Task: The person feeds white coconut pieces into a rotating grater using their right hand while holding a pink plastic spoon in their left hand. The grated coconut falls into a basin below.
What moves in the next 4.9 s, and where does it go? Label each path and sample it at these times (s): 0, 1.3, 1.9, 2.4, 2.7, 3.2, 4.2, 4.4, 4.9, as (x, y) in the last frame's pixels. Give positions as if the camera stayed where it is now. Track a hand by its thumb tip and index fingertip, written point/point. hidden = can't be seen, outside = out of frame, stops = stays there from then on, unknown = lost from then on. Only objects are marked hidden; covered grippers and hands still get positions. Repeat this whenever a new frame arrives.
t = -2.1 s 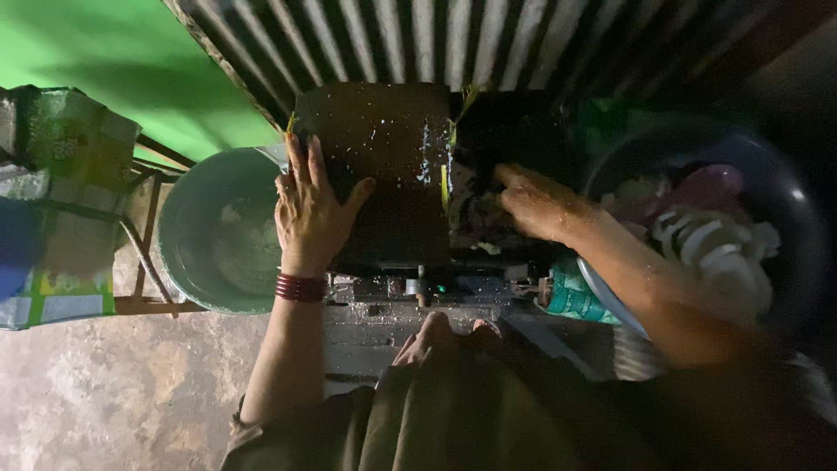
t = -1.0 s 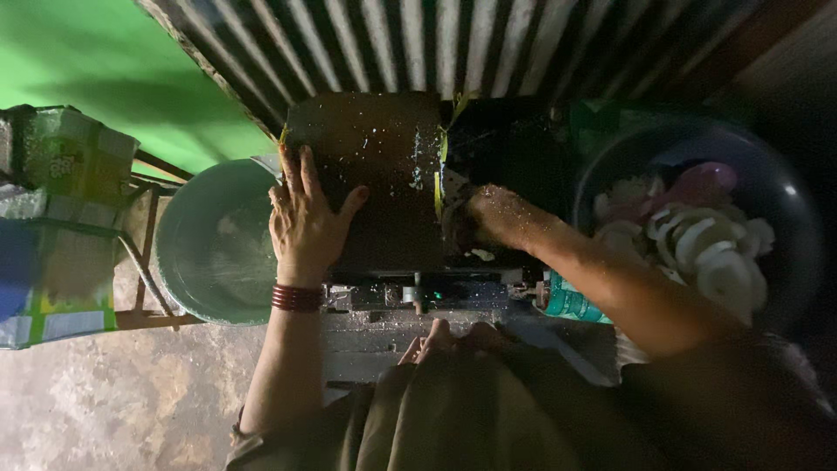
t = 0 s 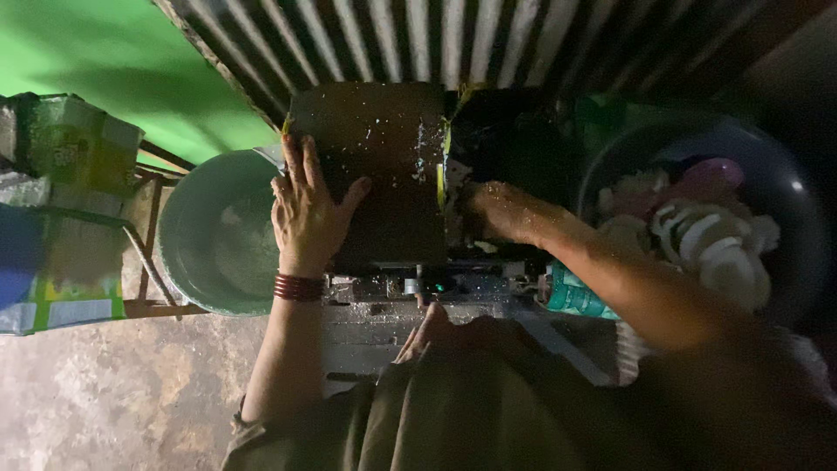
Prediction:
right hand: (476, 213)/(476, 219) (470, 206)/(472, 204) (493, 204)/(490, 196) (473, 209)/(472, 203) (488, 198)/(484, 196) (483, 206)/(484, 206) (573, 166)/(573, 165) (654, 167)/(659, 167) (652, 183)/(660, 172)

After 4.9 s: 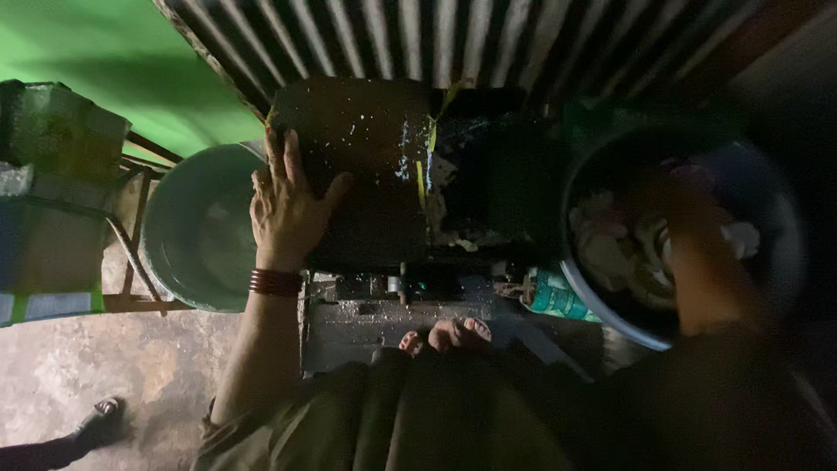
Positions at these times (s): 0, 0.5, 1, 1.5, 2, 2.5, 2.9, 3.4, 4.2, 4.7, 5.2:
white coconut pieces: hidden (614, 118) (465, 157) (458, 181) (452, 184) (451, 193) (452, 195) (452, 195) (447, 190) (446, 188) (446, 180)
right hand: (636, 190)/(645, 179) (611, 150)/(602, 111) (497, 163)/(478, 142) (477, 184)/(469, 177) (473, 185)/(469, 163) (471, 198)/(469, 180) (462, 193)/(463, 183) (471, 201)/(467, 186) (472, 196)/(474, 167) (451, 193)/(460, 154) (460, 186)/(464, 169)

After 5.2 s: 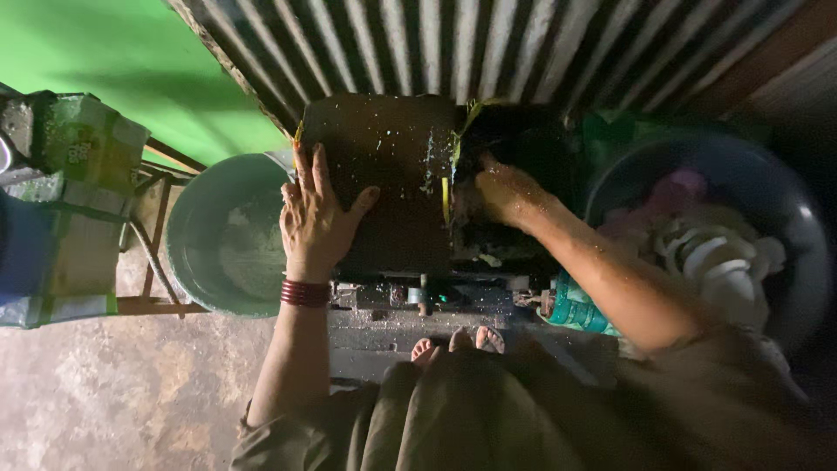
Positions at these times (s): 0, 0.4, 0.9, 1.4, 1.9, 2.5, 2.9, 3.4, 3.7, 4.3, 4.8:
white coconut pieces: hidden hidden hidden hidden hidden hidden hidden (551, 186) (480, 198) (474, 200) (469, 203)
right hand: (483, 199)/(486, 181) (479, 202)/(479, 191) (490, 200)/(479, 190) (482, 209)/(481, 205) (463, 213)/(470, 207) (613, 256)/(619, 256) (611, 241)/(622, 234) (571, 193)/(564, 163) (502, 191)/(502, 178) (499, 197)/(496, 185) (490, 198)/(486, 183)

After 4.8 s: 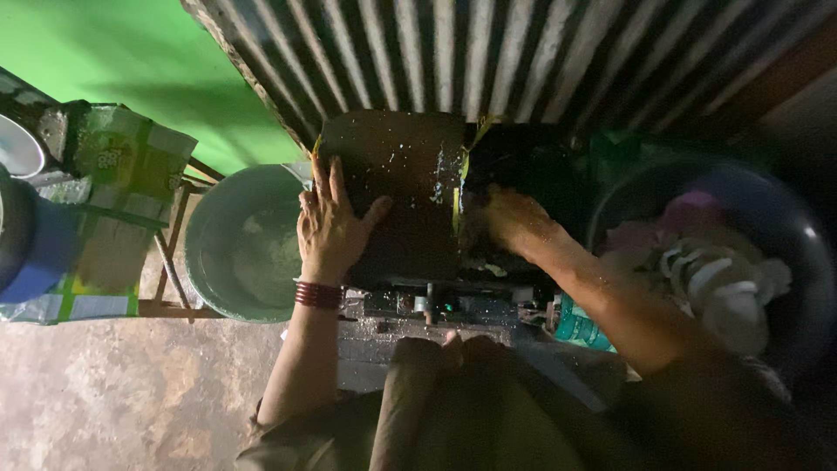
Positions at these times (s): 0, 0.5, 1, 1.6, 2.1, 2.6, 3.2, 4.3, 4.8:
white coconut slice: hidden hidden hidden hidden hidden hidden hidden (572, 188) (486, 196)
right hand: (497, 215)/(493, 201) (503, 215)/(496, 205) (489, 213)/(484, 206) (492, 219)/(485, 215) (489, 223)/(491, 220) (499, 221)/(500, 221) (487, 223)/(485, 226) (606, 190)/(596, 166) (516, 208)/(497, 193)

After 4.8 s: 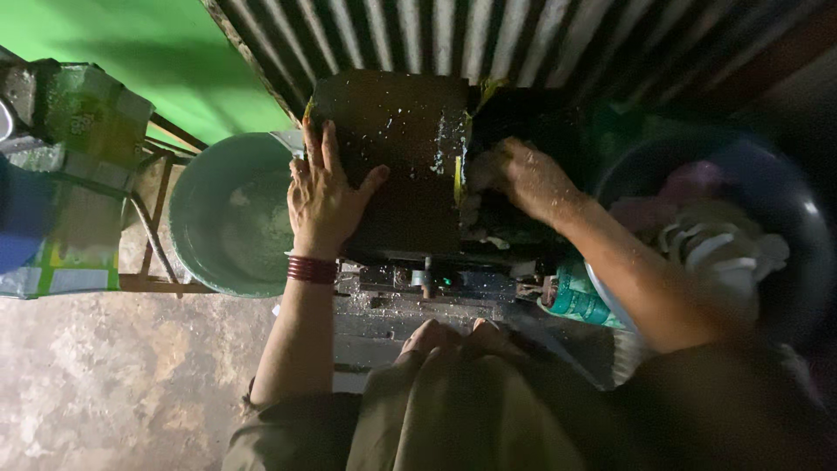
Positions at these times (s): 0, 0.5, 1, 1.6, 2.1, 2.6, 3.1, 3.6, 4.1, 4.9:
white coconut slice: (484, 169) (477, 177) (470, 178) (475, 181) (469, 181) (472, 181) hidden hidden hidden hidden
right hand: (514, 181)/(495, 165) (501, 185)/(496, 177) (487, 187)/(481, 182) (496, 187)/(495, 181) (486, 187)/(485, 187) (488, 187)/(488, 180) (483, 186)/(486, 182) (474, 184)/(476, 178) (633, 207)/(637, 208) (535, 185)/(528, 176)

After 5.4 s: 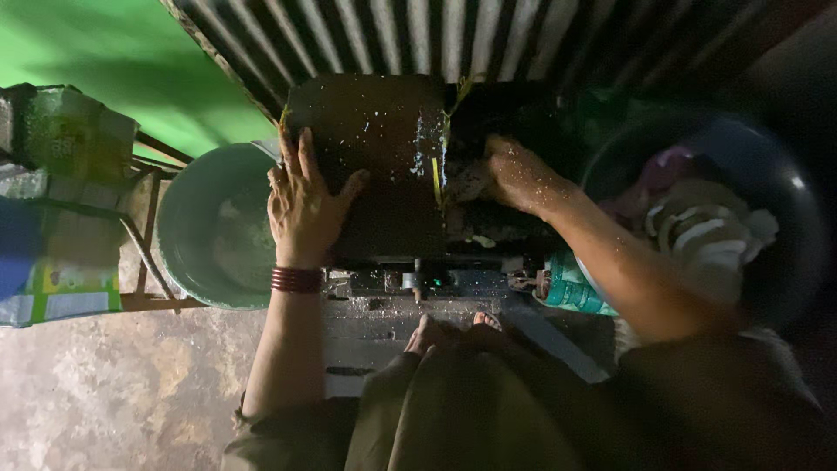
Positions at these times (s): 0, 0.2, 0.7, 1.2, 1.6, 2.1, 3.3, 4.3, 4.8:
right hand: (492, 179)/(492, 173) (494, 179)/(491, 170) (499, 186)/(495, 179) (484, 187)/(474, 180) (497, 179)/(494, 177) (486, 180)/(490, 181) (608, 212)/(612, 213) (488, 169)/(471, 158) (483, 175)/(482, 174)

